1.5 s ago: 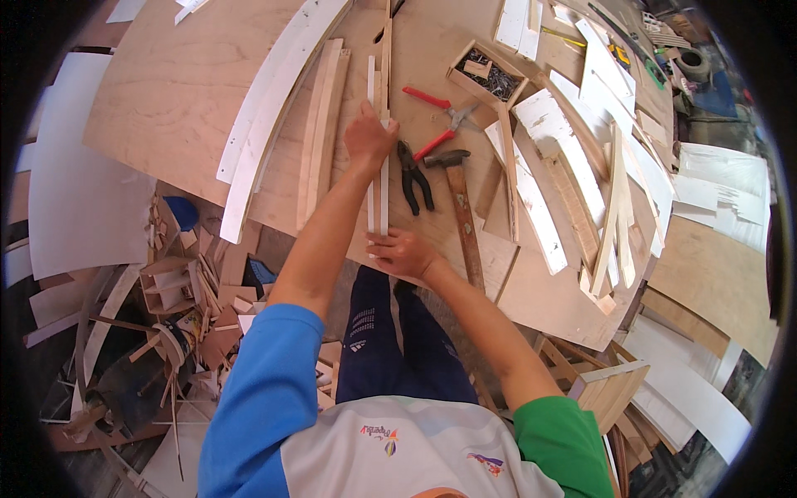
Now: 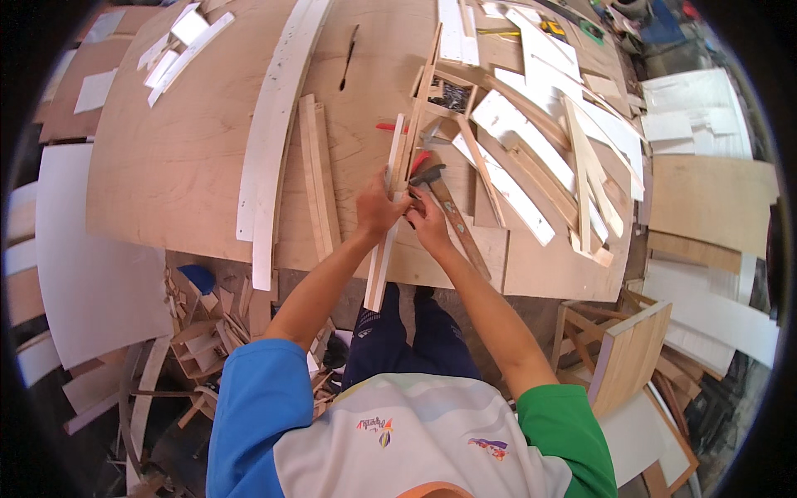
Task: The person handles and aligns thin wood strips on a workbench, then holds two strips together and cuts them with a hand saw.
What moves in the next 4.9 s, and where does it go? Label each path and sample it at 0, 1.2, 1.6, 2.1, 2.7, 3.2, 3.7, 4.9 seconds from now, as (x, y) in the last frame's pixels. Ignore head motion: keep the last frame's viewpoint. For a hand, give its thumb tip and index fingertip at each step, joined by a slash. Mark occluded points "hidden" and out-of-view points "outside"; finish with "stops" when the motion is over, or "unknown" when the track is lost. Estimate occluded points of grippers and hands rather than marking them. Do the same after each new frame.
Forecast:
bundle of thin white and plain wood strips: (398, 181) (645, 270) (664, 228) (655, 175) (646, 104) (620, 55) (593, 39) (558, 5)
black power plug with cord: hidden hidden hidden hidden hidden (566, 2) (566, 2) (532, 12)
left hand: (406, 196)/(384, 168) (652, 276)/(655, 256) (672, 237)/(670, 219) (665, 178)/(655, 168) (655, 101)/(643, 96) (626, 52)/(615, 51) (596, 34)/(587, 38) (559, 1)/(549, 3)
right hand: (408, 208)/(410, 190) (604, 316)/(603, 313) (636, 280)/(635, 277) (655, 233)/(652, 227) (661, 153)/(656, 148) (635, 76)/(628, 71) (583, 19)/(576, 15) (537, 19)/(530, 16)

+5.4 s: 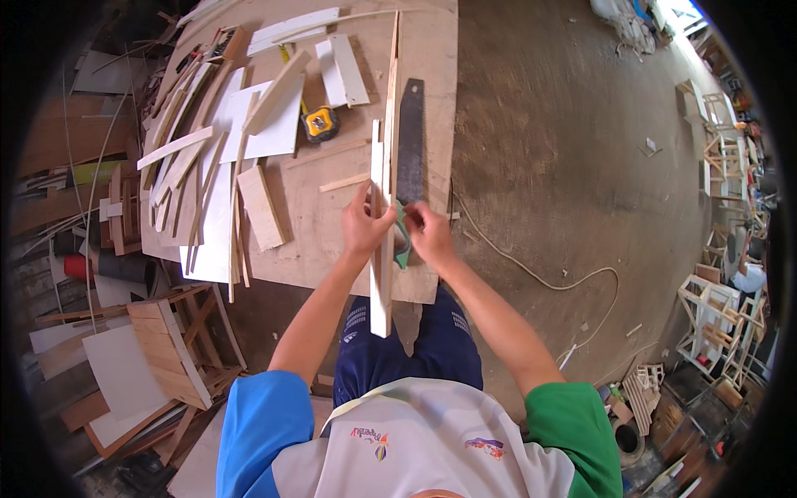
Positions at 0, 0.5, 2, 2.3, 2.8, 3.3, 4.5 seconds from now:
bundle of thin white and plain wood strips: (385, 193) (331, 198) (423, 187) (424, 189) (404, 192) (384, 224) (393, 207)
hand saw with green handle: (408, 174) (404, 176) (520, 286) (522, 289) (440, 162) (397, 153) (418, 164)
left hand: (396, 207)/(371, 183) (336, 217)/(322, 191) (420, 206)/(435, 173) (424, 204)/(434, 172) (413, 206)/(397, 185) (327, 286)/(325, 279) (360, 285)/(345, 274)
right hand: (408, 221)/(408, 213) (388, 246)/(384, 229) (484, 319)/(485, 322) (481, 308)/(486, 308) (423, 225)/(424, 210) (396, 223)/(396, 202) (405, 229)/(413, 215)

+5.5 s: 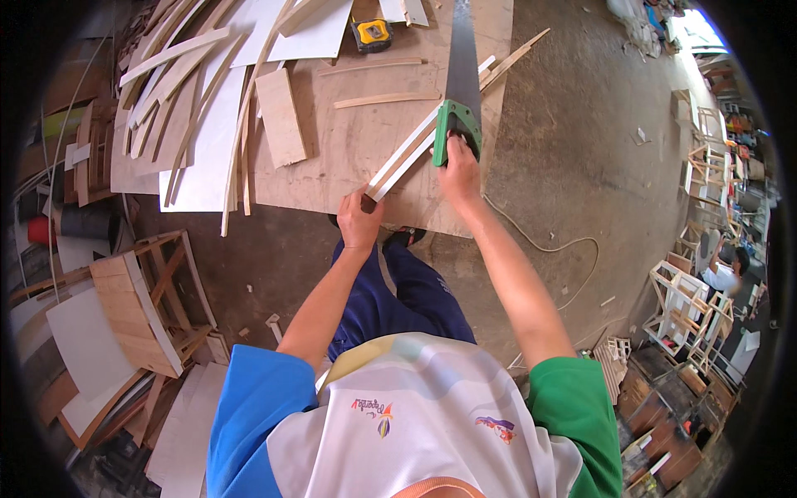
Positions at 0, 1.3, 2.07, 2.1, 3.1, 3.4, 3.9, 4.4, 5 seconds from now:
hand saw with green handle: (462, 87) (450, 86) (408, 66) stops
left hand: (381, 201)/(367, 185) (380, 208)/(366, 195) (387, 238)/(372, 219) (383, 238)/(370, 217) (367, 224)/(391, 205) (367, 223)/(390, 205) (370, 222)/(391, 203) (370, 222)/(391, 203) (376, 205)/(390, 196)
right hand: (441, 159)/(446, 135) (436, 155)/(438, 133) (379, 133)/(393, 114) (385, 152)/(396, 133) (379, 231)/(386, 210) (381, 231)/(386, 210) stops

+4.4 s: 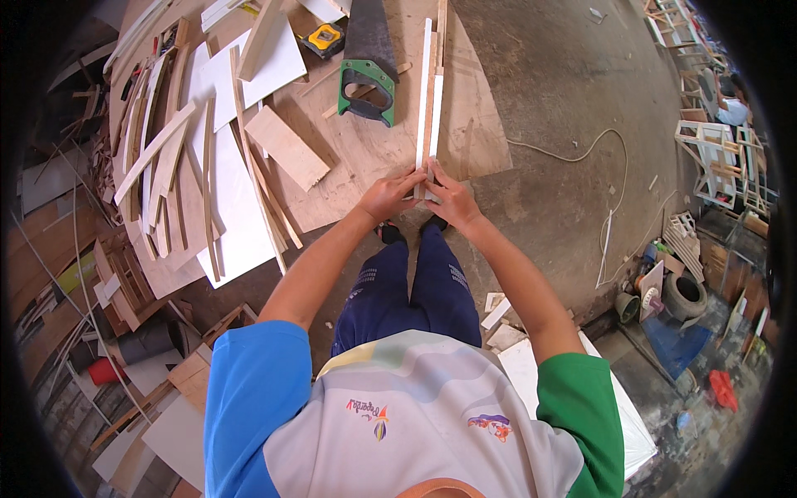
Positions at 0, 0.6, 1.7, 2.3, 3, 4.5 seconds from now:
left hand: (414, 200)/(424, 173) (413, 181)/(421, 167) (411, 201)/(424, 170) (411, 201)/(424, 171) (419, 194)/(421, 167) (437, 122)/(423, 97)
right hand: (428, 202)/(422, 182) (434, 203)/(424, 178) (424, 202)/(422, 175) (424, 202)/(422, 177) (424, 200)/(422, 175) (442, 187)/(434, 180)

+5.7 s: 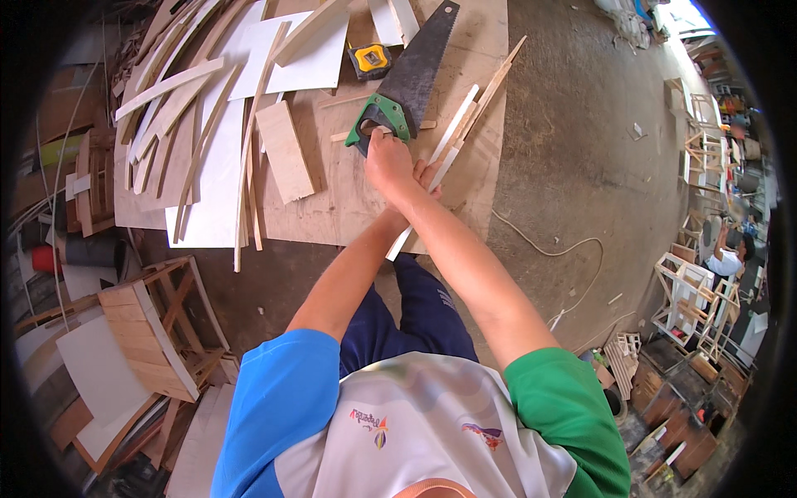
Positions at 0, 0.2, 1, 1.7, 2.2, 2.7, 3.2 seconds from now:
bundle of thin white and plain wood strips: (448, 149) (449, 147) (427, 143) stops
hand saw with green handle: (408, 85) (409, 85) (524, 140) (507, 149) (504, 149) (505, 153) (508, 156)
left hand: (436, 189)/(434, 161) (435, 187)/(435, 161) (405, 166)/(420, 136) (402, 166)/(412, 138) stops
right hand: (367, 156)/(376, 139) (367, 152)/(375, 132) (527, 207)/(533, 215) (518, 204)/(517, 209) (518, 205)/(518, 210) (521, 208)/(523, 215) (525, 210)/(529, 219)

